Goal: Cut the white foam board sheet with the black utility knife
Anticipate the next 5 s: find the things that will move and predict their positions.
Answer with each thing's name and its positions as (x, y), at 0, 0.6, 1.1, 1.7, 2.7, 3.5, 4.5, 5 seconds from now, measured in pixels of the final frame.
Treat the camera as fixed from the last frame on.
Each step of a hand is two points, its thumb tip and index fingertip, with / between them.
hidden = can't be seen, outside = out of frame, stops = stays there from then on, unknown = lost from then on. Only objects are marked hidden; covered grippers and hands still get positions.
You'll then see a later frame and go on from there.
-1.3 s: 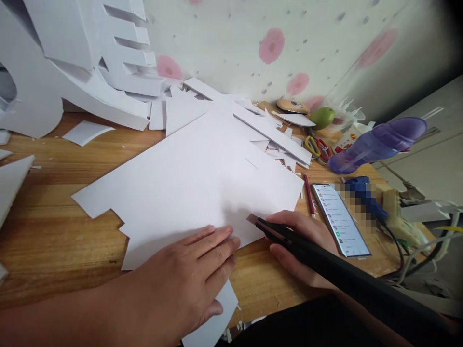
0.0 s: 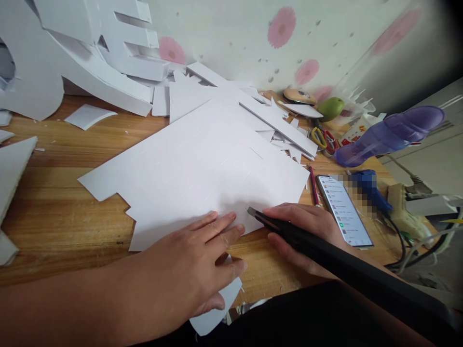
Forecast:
black utility knife: (344, 265) (357, 281) (349, 298) (336, 306) (340, 266) (328, 257) (380, 297) (386, 274)
small curved white foam piece: (219, 302) (219, 302) (219, 302) (219, 302) (219, 302) (219, 302) (219, 302) (228, 297)
left hand: (225, 304)/(244, 265) (225, 305)/(245, 261) (225, 306)/(242, 262) (222, 309)/(240, 264) (228, 304)/(244, 259) (225, 304)/(243, 260) (226, 303)/(243, 258) (247, 343)/(263, 306)
right hand: (273, 234)/(263, 217) (286, 252)/(272, 234) (288, 256)/(272, 242) (293, 266)/(283, 252) (274, 231)/(267, 214) (267, 228)/(258, 213) (297, 267)/(285, 256) (320, 239)/(321, 223)

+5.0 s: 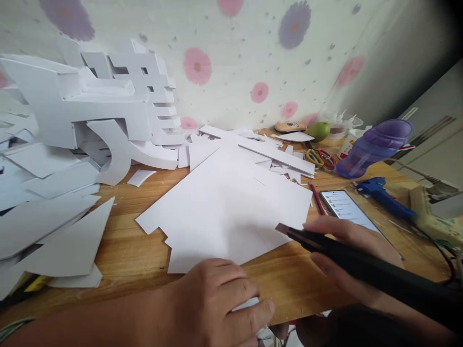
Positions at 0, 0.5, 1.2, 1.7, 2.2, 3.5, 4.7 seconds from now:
black utility knife: (365, 268) (327, 233) (289, 198) (336, 215) outside (287, 247) (289, 259)
large white foam board sheet: (224, 209) (223, 209) (227, 202) (248, 210) (275, 252) (258, 236) (258, 236)
small curved white foam piece: (246, 305) (258, 319) (240, 313) (185, 345) (179, 270) stops
left hand: (265, 343)/(276, 312) outside/(275, 333) outside/(241, 312) outside/(204, 339) (154, 270)/(197, 254) (221, 257)/(227, 223) unknown
right hand: (314, 247)/(307, 232) (299, 211)/(292, 192) (282, 194)/(283, 183) (325, 205)/(326, 182) (360, 325)/(341, 292) (244, 244)/(236, 235) (244, 248)/(232, 238)

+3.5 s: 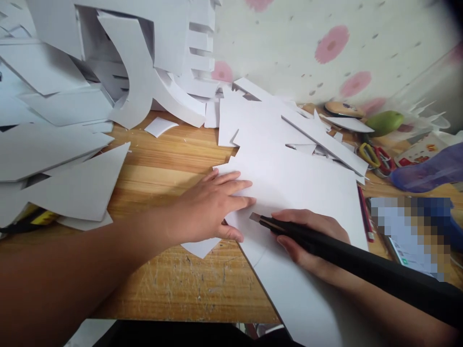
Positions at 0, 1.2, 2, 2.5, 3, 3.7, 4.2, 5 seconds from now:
black utility knife: (354, 260) (357, 277) (364, 282) (371, 297) (376, 301) (383, 247) (341, 208) (346, 216)
right hand: (279, 234)/(273, 222) (281, 239)/(270, 225) (292, 251)/(278, 237) (299, 260)/(287, 244) (308, 266)/(296, 251) (304, 237)/(299, 219) (278, 218)/(273, 212) (281, 224)/(275, 220)

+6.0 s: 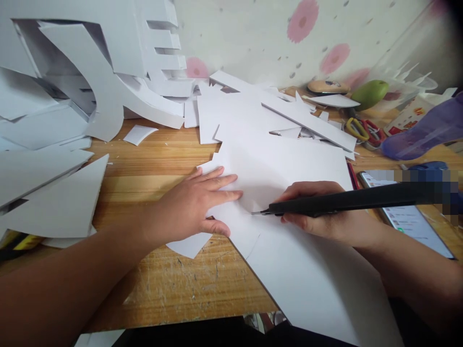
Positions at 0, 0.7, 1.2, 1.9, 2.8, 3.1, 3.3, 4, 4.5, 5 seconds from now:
black utility knife: (351, 200) (358, 204) (358, 205) outside (439, 180) outside outside (440, 255) (408, 249) (393, 252)
large white foam board sheet: (298, 224) (298, 224) (298, 224) (300, 232) (276, 220) (276, 206) (272, 191) (259, 192) (255, 190) (255, 190)
right hand: (284, 218)/(276, 213) (294, 221)/(287, 216) (295, 221)/(287, 215) (377, 201)/(376, 198) (372, 172)/(365, 175) (430, 154)/(423, 153) (412, 163)/(414, 138) (314, 223)/(316, 199) (296, 222)/(300, 199) (293, 221)/(294, 201)

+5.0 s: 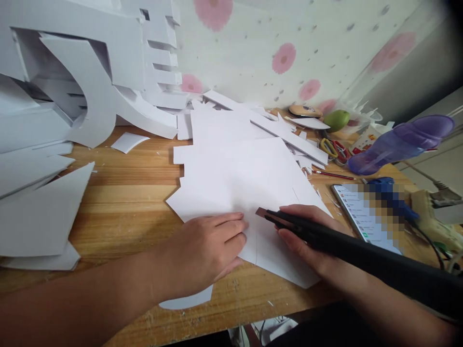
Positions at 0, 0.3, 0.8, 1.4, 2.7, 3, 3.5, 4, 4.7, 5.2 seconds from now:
black utility knife: (358, 254) (344, 261) (342, 266) (348, 283) (380, 333) (390, 346) outside (397, 305) (344, 263) (350, 275)
left hand: (243, 256)/(249, 243) (238, 249)/(249, 240) (236, 246)/(249, 239) (236, 244)/(249, 240) (240, 251)/(246, 241) (239, 250)/(248, 241) (237, 249)/(248, 241) (241, 250)/(252, 241) (234, 245)/(250, 239) (236, 243)/(250, 239)
right hand: (280, 230)/(281, 211) (276, 236)/(276, 220) (276, 241)/(273, 221) (280, 246)/(275, 228) (304, 280)/(299, 261) (311, 288)/(305, 270) (321, 305)/(310, 281) (315, 265)/(312, 246) (279, 236)/(274, 221) (279, 242)/(273, 226)

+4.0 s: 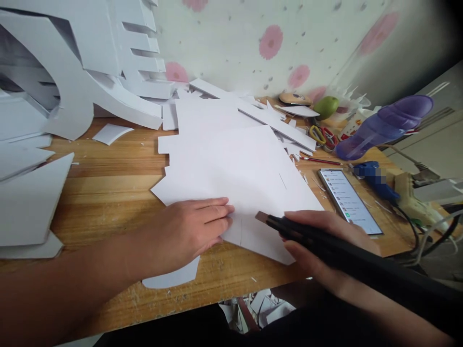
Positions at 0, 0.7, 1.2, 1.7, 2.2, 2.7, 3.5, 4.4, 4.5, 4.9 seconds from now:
black utility knife: (358, 267) (315, 236) (320, 245) (334, 276) (352, 311) (348, 322) (322, 238) (317, 240) (318, 242) (329, 266)
right hand: (291, 240)/(288, 222) (260, 217)/(255, 203) (260, 223)/(253, 207) (272, 242)/(265, 226) (291, 269)/(282, 253) (310, 287)/(293, 273) (262, 218)/(259, 203) (259, 221)/(253, 204) (259, 222)/(253, 205) (265, 234)/(256, 218)

